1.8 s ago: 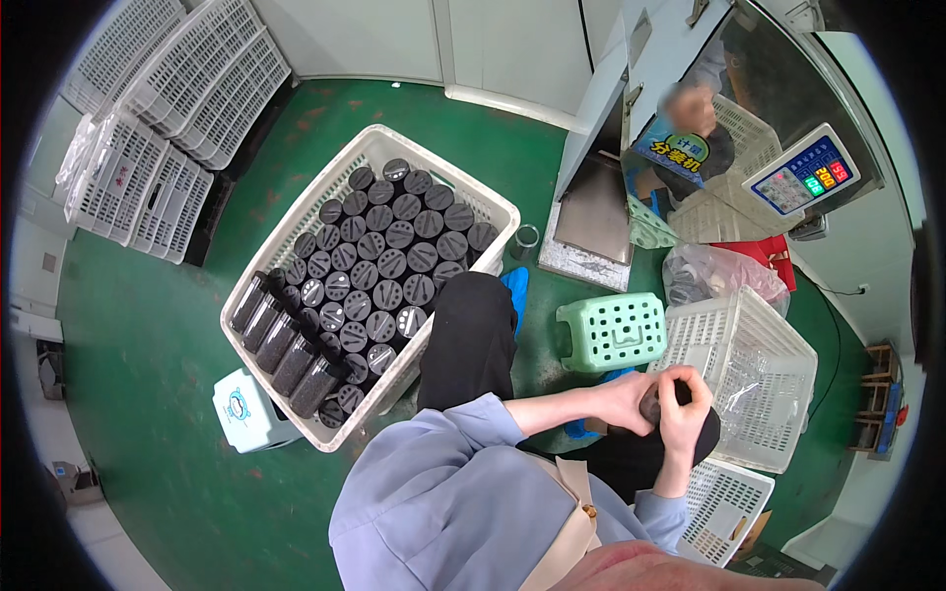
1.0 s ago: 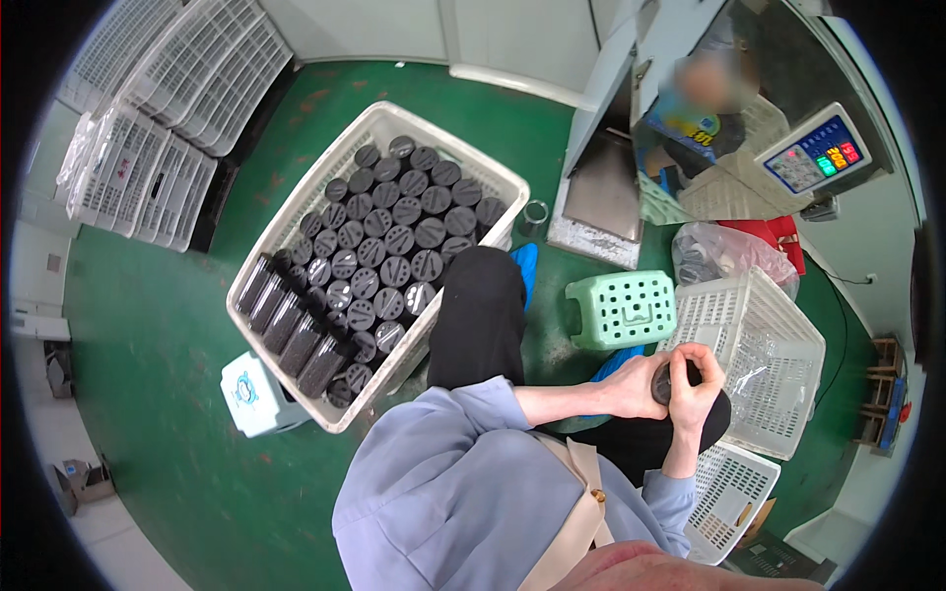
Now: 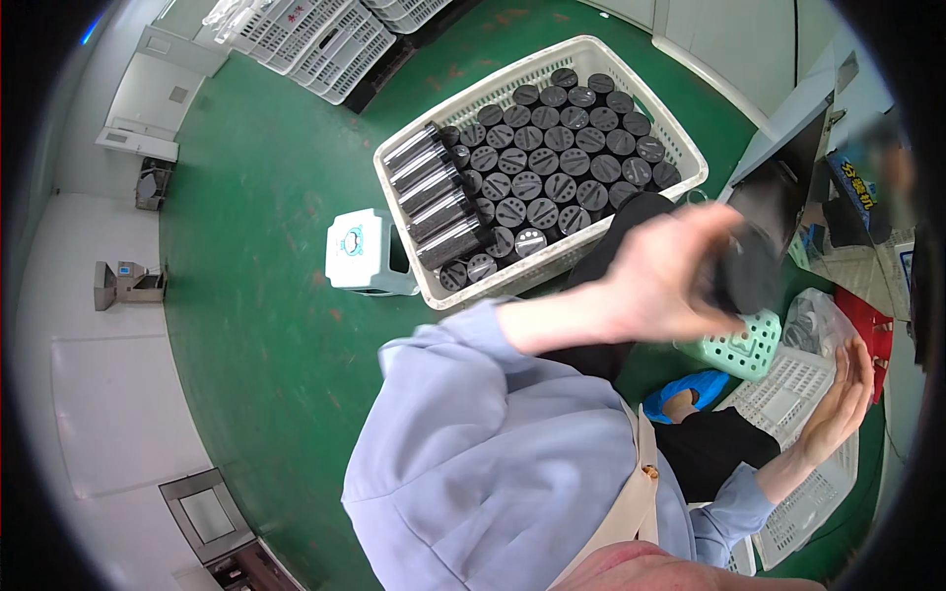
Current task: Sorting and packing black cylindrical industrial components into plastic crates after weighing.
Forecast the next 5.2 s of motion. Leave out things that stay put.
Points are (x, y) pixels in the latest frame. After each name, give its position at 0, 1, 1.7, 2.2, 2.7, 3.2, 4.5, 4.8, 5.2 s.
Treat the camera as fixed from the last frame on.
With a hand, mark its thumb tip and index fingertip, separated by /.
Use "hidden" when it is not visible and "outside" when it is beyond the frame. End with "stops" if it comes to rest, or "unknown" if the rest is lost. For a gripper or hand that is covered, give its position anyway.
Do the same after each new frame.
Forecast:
clear jar of dark granules with black lid: (732, 270) (508, 240) hidden hidden hidden (512, 260) stops
clear plastic jar: hidden hidden hidden hidden (843, 423) (770, 286) (772, 259) stops
left hand: (731, 327)/(733, 215) (513, 236)/(510, 208) (745, 351)/(761, 352) (729, 343)/(745, 343) (767, 370)/(793, 346) (770, 313)/(776, 262) (771, 284)/(766, 244) stops
right hand: (860, 387)/(862, 345) (841, 429)/(822, 437) (767, 429)/(768, 429) (740, 412)/(754, 405) (828, 419)/(845, 423) (865, 360)/(901, 350) (875, 334)/(904, 340) (785, 293)/(813, 278) (759, 280)/(768, 255)

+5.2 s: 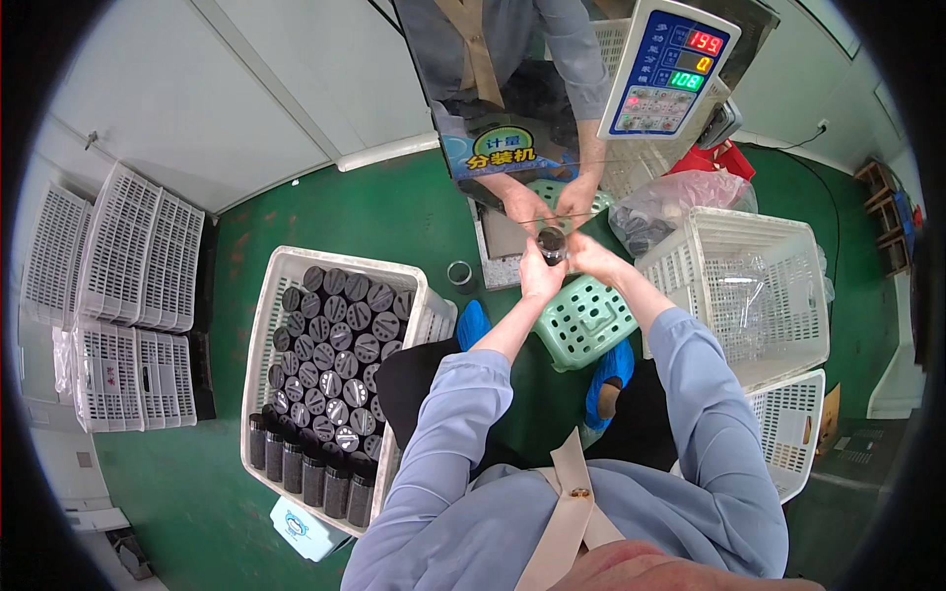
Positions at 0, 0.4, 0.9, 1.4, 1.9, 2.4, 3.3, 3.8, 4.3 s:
clear plastic jar: (551, 245) (554, 244) (552, 245) (552, 248) (549, 247) (549, 246) (549, 249) (554, 257) (589, 307)
left hand: (569, 259)/(539, 239) (569, 257)/(541, 238) (570, 256)/(535, 232) (568, 261)/(541, 241) (560, 255)/(530, 228) (564, 254)/(529, 226) (558, 259)/(527, 227) (563, 275)/(538, 237) (596, 318)/(586, 283)
right hand: (562, 269)/(552, 238) (569, 257)/(570, 226) (580, 263)/(581, 240) (604, 268)/(597, 253) unknown

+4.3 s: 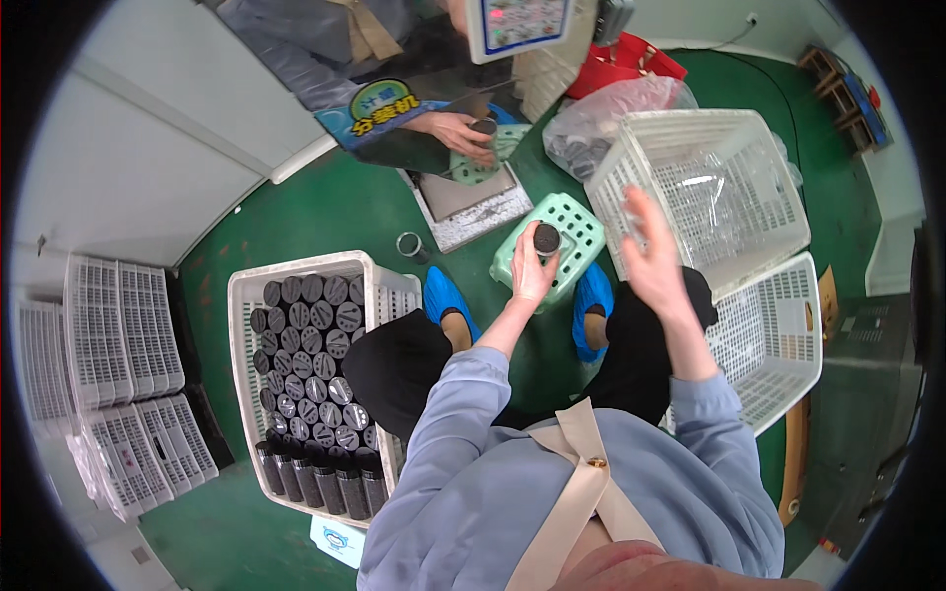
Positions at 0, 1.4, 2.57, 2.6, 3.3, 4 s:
clear plastic jar: (545, 242) (520, 261) (527, 263) (528, 262) (526, 271) (573, 294)
left hand: (557, 251)/(536, 219) (542, 270)/(515, 243) (549, 275)/(502, 241) (551, 271)/(502, 237) (549, 278)/(526, 256) (586, 307)/(567, 274)
right hand: (632, 238)/(632, 190) (685, 320)/(703, 309) (683, 331)/(703, 322) (682, 332)/(704, 324) (665, 328)/(668, 325) (724, 313)/(743, 263)

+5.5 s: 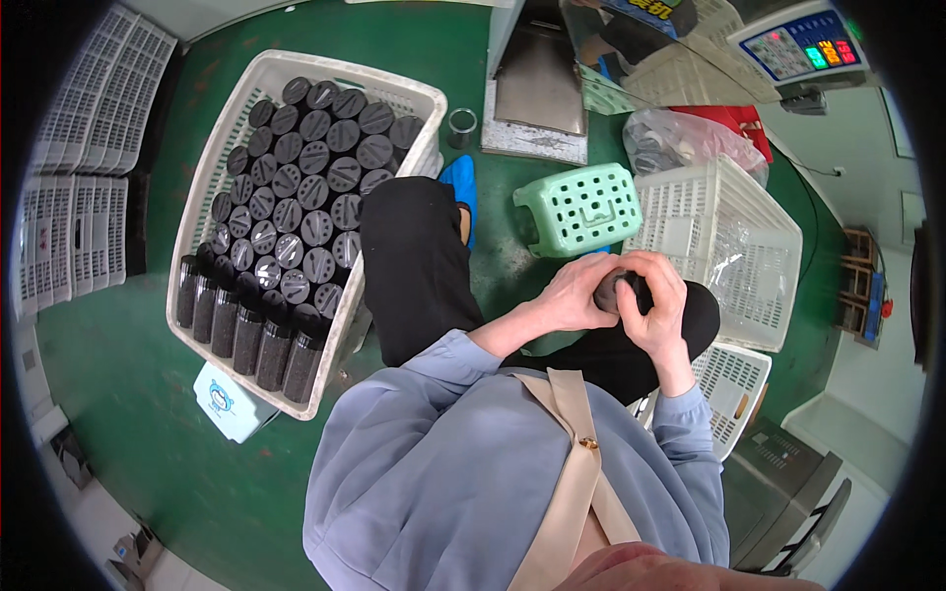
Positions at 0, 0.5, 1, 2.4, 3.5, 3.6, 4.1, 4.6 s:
clear plastic jar: (609, 293) (608, 280) (603, 267) (613, 271) (633, 294) (619, 274) (604, 271) (604, 276)
black screw lid: (636, 293) (638, 275) (635, 261) (637, 261) (660, 277) (646, 262) (635, 263) (632, 262)
left hand: (617, 311)/(627, 266) (619, 307)/(627, 260) (607, 281)/(608, 242) (613, 290)/(613, 254) (631, 323)/(627, 292) (617, 297)/(609, 263) (610, 285)/(600, 250) (608, 297)/(601, 263)
right hand: (621, 282)/(628, 261) (625, 259)/(632, 249) (625, 247)/(629, 237) (623, 252)/(626, 232) (647, 261)/(647, 261) (633, 246)/(635, 247) (625, 240)/(628, 236) (614, 248)/(620, 243)

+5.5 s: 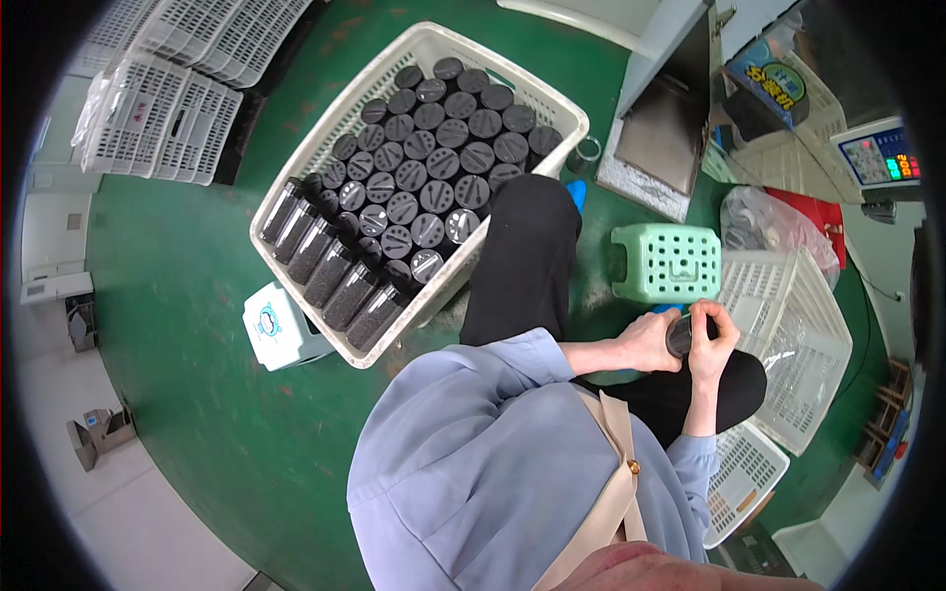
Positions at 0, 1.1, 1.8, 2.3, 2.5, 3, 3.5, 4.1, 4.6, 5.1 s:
clear plastic jar: (677, 337) (303, 184) hidden hidden hidden hidden hidden (328, 160) stops
black screw lid: (705, 328) (334, 148) hidden hidden hidden hidden hidden (350, 134) stops
clear plastic jar: hidden hidden hidden hidden hidden hidden hidden hidden (817, 334) (707, 249)
left hand: (676, 364)/(672, 332) (324, 171)/(314, 146) (477, 96)/(489, 74) (627, 217)/(643, 213) (616, 227)/(629, 219) (624, 250)/(641, 241) (638, 289)/(659, 283) (643, 293)/(663, 285) (691, 311)/(718, 292) (700, 281)/(714, 226)
right hand: (695, 307)/(695, 309) (795, 418)/(800, 412) (671, 446)/(667, 449) (680, 421)/(684, 420) (687, 406)/(694, 402) (674, 410)/(665, 415) (790, 361)/(793, 354) (704, 339)/(704, 342) (812, 344)/(814, 341) (752, 279)/(769, 255)

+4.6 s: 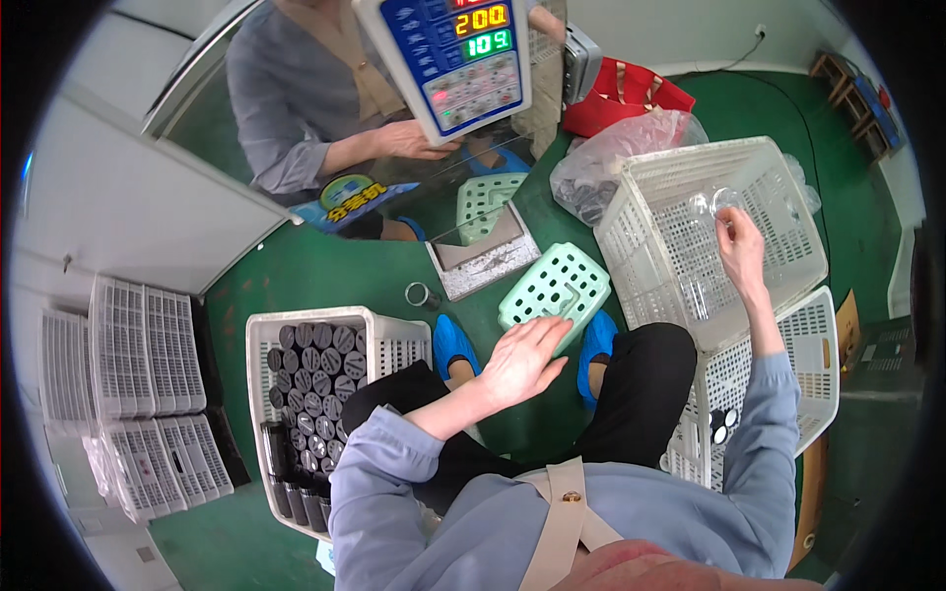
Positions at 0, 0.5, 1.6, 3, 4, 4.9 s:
clear plastic jar: (718, 208) (536, 295) (491, 241) (498, 242) (494, 247) (542, 279)
left hand: (562, 360)/(568, 323) (556, 323)/(524, 271) (512, 252)/(479, 238) (513, 244)/(479, 231) (507, 250)/(474, 231) (556, 288)/(535, 258)
right hand: (723, 221)/(722, 217) (568, 297)/(556, 267) (601, 76)/(618, 30) (516, 238)/(508, 213) (540, 248)/(531, 232) (754, 259)/(759, 232)

